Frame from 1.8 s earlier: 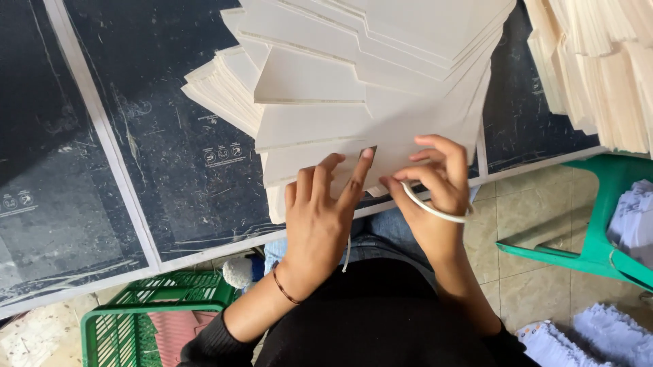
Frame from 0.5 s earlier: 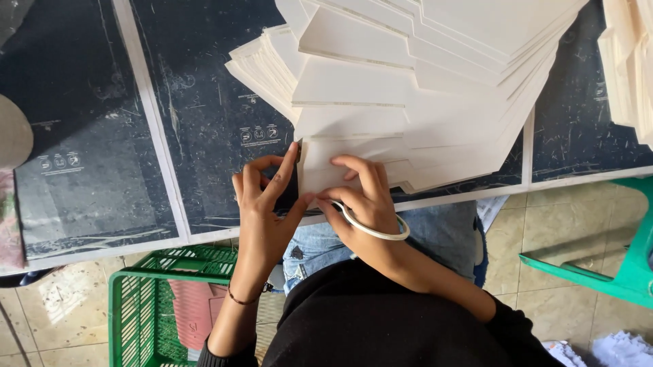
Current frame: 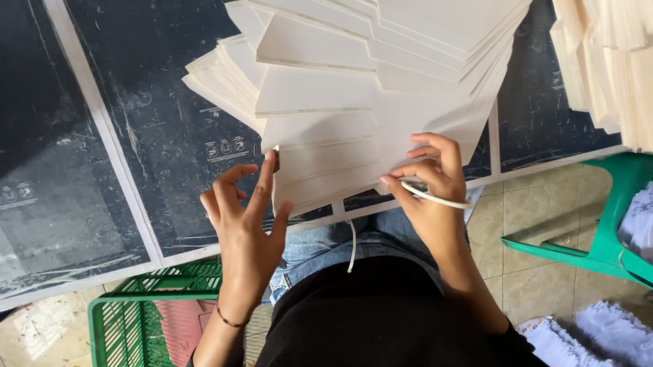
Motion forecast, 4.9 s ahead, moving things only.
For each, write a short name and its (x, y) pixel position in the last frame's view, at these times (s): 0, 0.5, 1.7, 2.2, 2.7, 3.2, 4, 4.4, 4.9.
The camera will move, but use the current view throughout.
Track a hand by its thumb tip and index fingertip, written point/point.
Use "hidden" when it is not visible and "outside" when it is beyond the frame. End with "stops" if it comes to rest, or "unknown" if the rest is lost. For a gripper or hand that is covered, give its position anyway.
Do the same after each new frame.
thin white tape roll: (436, 198) (448, 199) (348, 226) (436, 192) (445, 199) (430, 214) (359, 233) (438, 197) (435, 191)
small dark cutter blade: (276, 158) (376, 133) (271, 161) (287, 160) (386, 136) (379, 148) (247, 147) (280, 150) (363, 121)
left hand: (291, 203)/(272, 154) (341, 165)/(371, 137) (281, 207)/(264, 161) (288, 203)/(284, 161) (363, 171)/(382, 141) (354, 178)/(378, 152) (289, 208)/(237, 148) (299, 205)/(277, 147) (355, 164)/(365, 130)
right hand: (383, 173)/(394, 175) (394, 158)/(406, 155) (293, 204)/(301, 205) (385, 174)/(397, 173) (397, 159)/(404, 162) (385, 169)/(388, 171) (304, 205)/(302, 201) (385, 175)/(398, 177) (393, 154)/(400, 157)

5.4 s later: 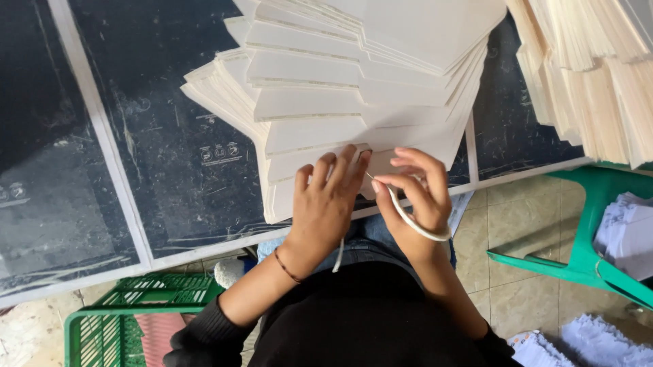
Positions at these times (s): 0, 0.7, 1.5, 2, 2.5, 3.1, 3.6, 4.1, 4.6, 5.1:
thin white tape roll: (417, 220) (341, 235) (430, 211) (409, 205) (350, 225) (416, 204) (431, 214) (409, 204) (359, 225) (342, 234)
small dark cutter blade: (368, 153) (242, 153) (372, 152) (359, 155) (266, 152) (267, 168) (375, 155) (360, 157) (273, 149) (268, 159)
left hand: (344, 183)/(364, 153) (279, 212)/(232, 156) (358, 187)/(367, 154) (338, 185)/(357, 160) (266, 198)/(261, 151) (281, 213)/(259, 164) (353, 192)/(371, 155) (335, 187)/(356, 160) (266, 192)/(272, 149) (279, 205)/(262, 159)
right hand: (374, 176)/(377, 178) (292, 207)/(290, 205) (382, 171)/(393, 175) (367, 168)/(372, 171) (300, 211)/(302, 209) (363, 183)/(374, 183) (382, 173)/(394, 180) (368, 165)/(374, 169) (310, 206)/(312, 202) (294, 204)/(297, 195)

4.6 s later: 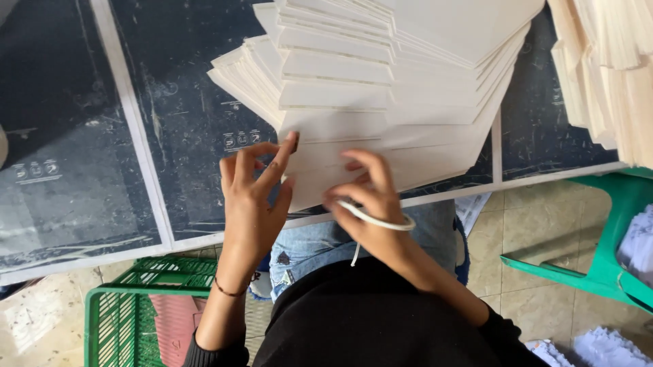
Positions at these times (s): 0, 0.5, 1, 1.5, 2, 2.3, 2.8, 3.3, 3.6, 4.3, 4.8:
thin white tape roll: (377, 219) (360, 228) (441, 195) (434, 187) (435, 212) (373, 227) (409, 216) (449, 206) (441, 187) (401, 214) (362, 228)
small dark cutter blade: (296, 140) (290, 150) (317, 154) (359, 137) (384, 156) (293, 151) (289, 160) (382, 147) (376, 117) (307, 135) (277, 151)
left hand: (286, 182)/(296, 139) (298, 196)/(284, 149) (321, 190)/(315, 151) (336, 169)/(356, 138) (346, 181)/(378, 155) (293, 194)/(290, 150) (298, 204)/(282, 158) (363, 194)/(380, 147) (347, 159)/(376, 127) (297, 182)/(310, 137) (298, 198)/(274, 150)
right hand: (329, 198)/(332, 194) (314, 196)/(318, 186) (393, 174)/(404, 175) (398, 152)/(402, 149) (386, 178)/(389, 174) (324, 205)/(324, 202) (361, 190)/(371, 187) (400, 173)/(412, 179) (397, 159)/(405, 161) (352, 188)/(353, 184) (316, 199)/(318, 190)

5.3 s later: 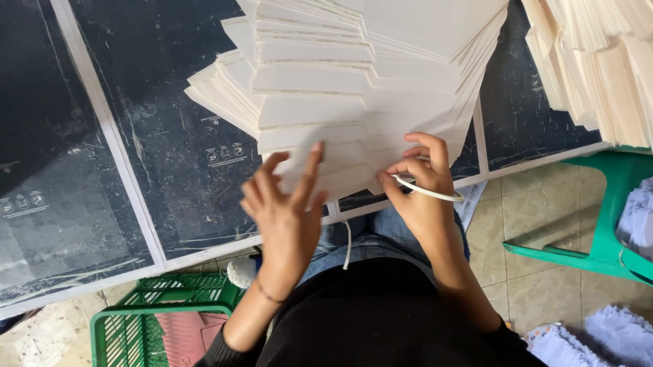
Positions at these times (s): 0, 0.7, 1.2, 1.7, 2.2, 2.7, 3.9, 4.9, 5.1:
thin white tape roll: (428, 191) (407, 191) (357, 218) (365, 222) (425, 194) (423, 184) (363, 225) (417, 186) (426, 192)
small dark cutter blade: (321, 150) (354, 153) (242, 140) (242, 155) (309, 137) (350, 148) (267, 166) (345, 150) (346, 142)
left hand: (321, 193)/(319, 149) (331, 183)/(352, 154) (267, 198)/(233, 140) (281, 210)/(235, 157) (325, 197)/(306, 136) (331, 177)/(350, 146) (286, 209)/(261, 164) (315, 173)/(343, 145) (316, 174)/(339, 147)
right hand: (382, 172)/(393, 174) (365, 157)/(371, 159) (308, 206)/(310, 202) (317, 196)/(326, 188) (377, 177)/(390, 177) (378, 155)/(385, 156) (317, 199)/(323, 196) (375, 156)/(381, 153) (382, 155)/(385, 158)

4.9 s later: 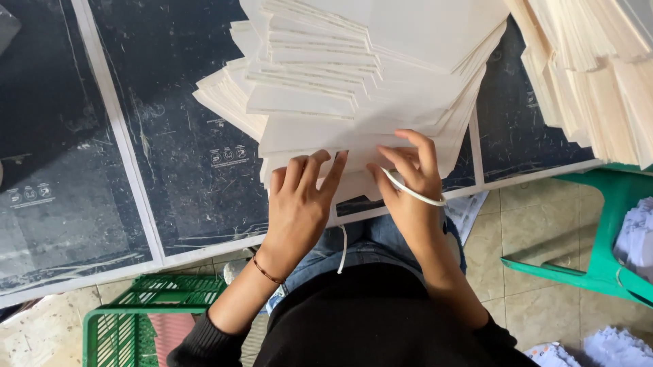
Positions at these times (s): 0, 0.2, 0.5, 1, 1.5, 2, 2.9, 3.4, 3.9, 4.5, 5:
thin white tape roll: (413, 192) (421, 197) (439, 171) (448, 136) (581, 67) (495, 72) (404, 131) (407, 143) (432, 163) (381, 166) (356, 174)
small dark cutter blade: (345, 154) (345, 146) (215, 147) (264, 135) (254, 139) (274, 152) (347, 146) (329, 127) (354, 116) (283, 89) (272, 111)
fanned bunch of taped white paper sheets: (388, 56) (388, 56) (379, 53) (374, 23) outside outside (356, 21) (375, 20) stops
left hand: (315, 175)/(343, 150) (316, 177)/(338, 150) (279, 159)/(214, 140) (282, 171)/(252, 140) (279, 175)/(245, 143) (296, 190)/(262, 156) (342, 182)/(344, 154) (364, 172)/(326, 127) (362, 158)/(348, 114) (288, 141)/(279, 86) (295, 161)/(264, 111)
right hand: (373, 161)/(379, 158) (380, 160)/(383, 163) (375, 144)/(402, 133) (420, 83)/(457, 92) outside/(597, 9) (473, 11)/(508, 27) (383, 81)/(377, 80) (368, 119)/(366, 117) (391, 131)/(389, 126) (331, 152)/(329, 148) (311, 155)/(310, 154)

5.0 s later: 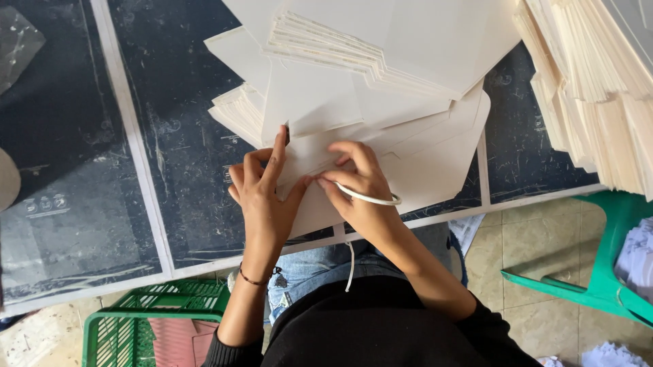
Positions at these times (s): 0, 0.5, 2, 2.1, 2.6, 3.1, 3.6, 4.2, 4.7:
thin white tape roll: (367, 197) (446, 160) (441, 204) (441, 216) (365, 251) (367, 260) (429, 229) (420, 220) (499, 152)
small dark cutter blade: (287, 131) (287, 134) (400, 139) (402, 139) (275, 181) (275, 189) (339, 173) (350, 140) (382, 136)
left hand: (306, 179)/(279, 132) (309, 181)/(281, 132) (375, 170)/(402, 144) (374, 171)/(400, 145) (282, 222)/(269, 180) (295, 228)/(271, 188) (339, 219)/(340, 174) (318, 167)/(347, 139) (358, 162)/(382, 136)
right hand: (323, 176)/(322, 175) (396, 145)/(408, 144) (402, 159)/(406, 162) (404, 168)/(408, 169) (314, 230)/(316, 229) (323, 223)/(323, 215) (385, 200)/(397, 204) (379, 184)/(389, 185) (450, 92)/(483, 99)

